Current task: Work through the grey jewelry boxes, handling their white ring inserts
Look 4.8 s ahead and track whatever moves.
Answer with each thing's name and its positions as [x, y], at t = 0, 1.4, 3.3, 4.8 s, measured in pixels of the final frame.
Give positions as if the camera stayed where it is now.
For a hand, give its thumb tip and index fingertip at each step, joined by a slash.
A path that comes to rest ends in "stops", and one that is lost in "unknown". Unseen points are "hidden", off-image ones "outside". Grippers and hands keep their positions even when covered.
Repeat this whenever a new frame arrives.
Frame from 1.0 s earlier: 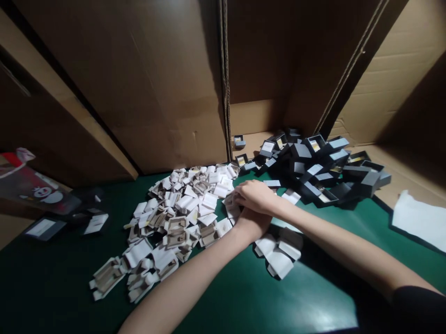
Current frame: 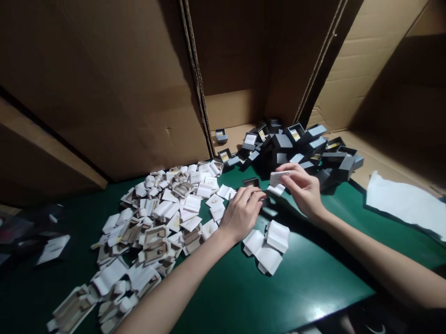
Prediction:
grey jewelry box: [252, 186] [265, 205] [266, 202] [264, 199]
white ring insert: [280, 177] [262, 192] [264, 199] [264, 202]
left hand: [261, 204]/[266, 198] [271, 218]/[264, 185] outside [223, 200]/[223, 202]
right hand: [282, 177]/[277, 180] [263, 193]/[261, 182] [264, 191]/[260, 186] [273, 189]/[269, 183]

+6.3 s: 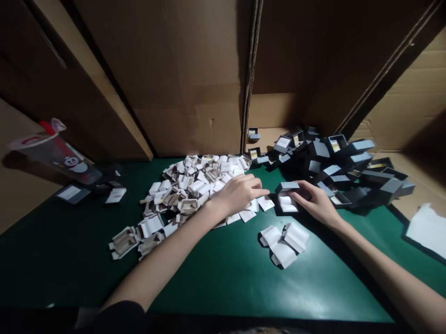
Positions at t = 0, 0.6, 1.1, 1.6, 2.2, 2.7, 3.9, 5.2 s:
grey jewelry box: [288, 198] [256, 210] [233, 213] [237, 213] [244, 218] [245, 227] [82, 245] [101, 208]
white ring insert: [287, 202] [258, 222] [238, 219] [241, 217] [247, 223] [248, 234] [92, 236] [104, 204]
left hand: [251, 194]/[266, 195] [259, 204]/[265, 196] [239, 208]/[246, 201] [241, 205]/[246, 197] [249, 215]/[249, 203] [252, 224]/[253, 211] [82, 248]/[45, 253] [260, 186]/[267, 177]
right hand: [291, 194]/[289, 186] [260, 203]/[260, 197] [273, 188]/[270, 185] [288, 183]/[285, 181] [283, 191]/[276, 189] [275, 196]/[270, 194] [270, 204]/[267, 203] [266, 205]/[270, 206]

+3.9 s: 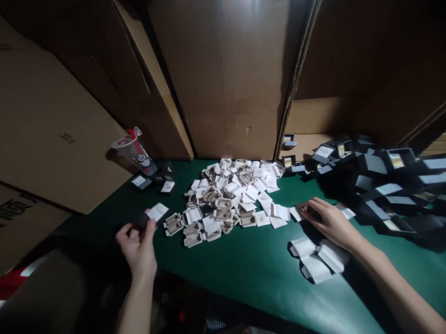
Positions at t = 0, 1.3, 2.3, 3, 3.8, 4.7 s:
grey jewelry box: [151, 217] [162, 193] stops
grey jewelry box: [289, 162] [289, 162] [290, 183] [284, 188] [295, 191] [301, 192]
white ring insert: [157, 212] [163, 191] stops
white ring insert: [298, 213] [299, 217] [318, 196] [285, 214] [313, 185] [297, 197]
left hand: [153, 219]/[132, 218] [295, 193]/[303, 185] [284, 210]/[300, 199] [277, 208]/[293, 194] [293, 217]/[300, 213] [288, 213]/[298, 215]
right hand: [303, 212]/[299, 211] [299, 212]/[303, 214] [324, 191]/[320, 191] [295, 221]/[288, 220] [325, 192]/[324, 190] [308, 203]/[300, 204]

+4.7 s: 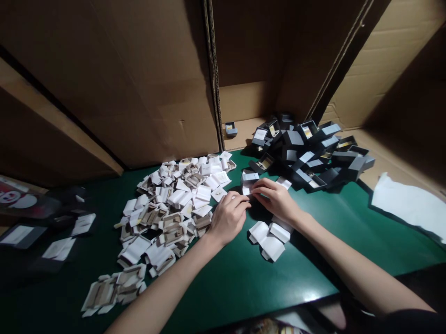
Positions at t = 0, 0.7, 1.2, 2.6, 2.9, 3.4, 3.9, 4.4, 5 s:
grey jewelry box: [249, 183] [249, 183] [248, 182] [243, 182] [247, 188] [246, 196] [247, 200] [252, 204] [252, 204]
white ring insert: [247, 188] [248, 187] [248, 185] [256, 185] [258, 183] [264, 179] [253, 187] [253, 189] [250, 197]
left hand: [243, 208]/[251, 207] [245, 210]/[253, 202] [246, 209]/[250, 199] [243, 207]/[244, 197] [238, 206]/[244, 206] [247, 205]/[245, 190] [253, 210]/[242, 183] [258, 217]/[245, 182] [259, 218]/[246, 182]
right hand: [256, 193]/[251, 195] [261, 195]/[245, 195] [264, 197]/[249, 194] [259, 189]/[255, 184] [261, 189]/[258, 187] [266, 182]/[263, 178] [259, 193]/[251, 180] [260, 192]/[250, 179] [256, 195]/[251, 192]

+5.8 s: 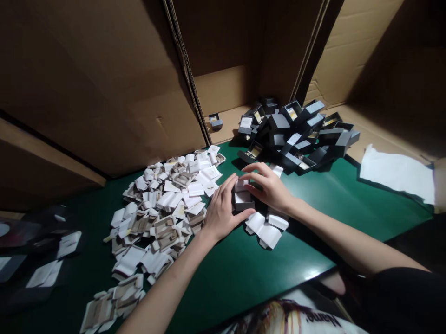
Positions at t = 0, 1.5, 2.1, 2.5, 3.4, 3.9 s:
grey jewelry box: [243, 197] [236, 192] [238, 194] [238, 195] [234, 192] [227, 190]
white ring insert: [242, 191] [236, 192] [238, 195] [238, 195] [233, 194] [226, 191]
white ring insert: hidden hidden hidden hidden [230, 171] [241, 170]
left hand: [254, 210]/[239, 178] [246, 202]/[232, 176] [248, 207]/[235, 177] [249, 207]/[235, 176] [242, 203]/[228, 175] [238, 199]/[219, 173]
right hand: [248, 184]/[241, 182] [253, 171]/[249, 156] [247, 175]/[239, 169] [228, 171]/[220, 165] [237, 175]/[231, 168] [245, 178]/[239, 166]

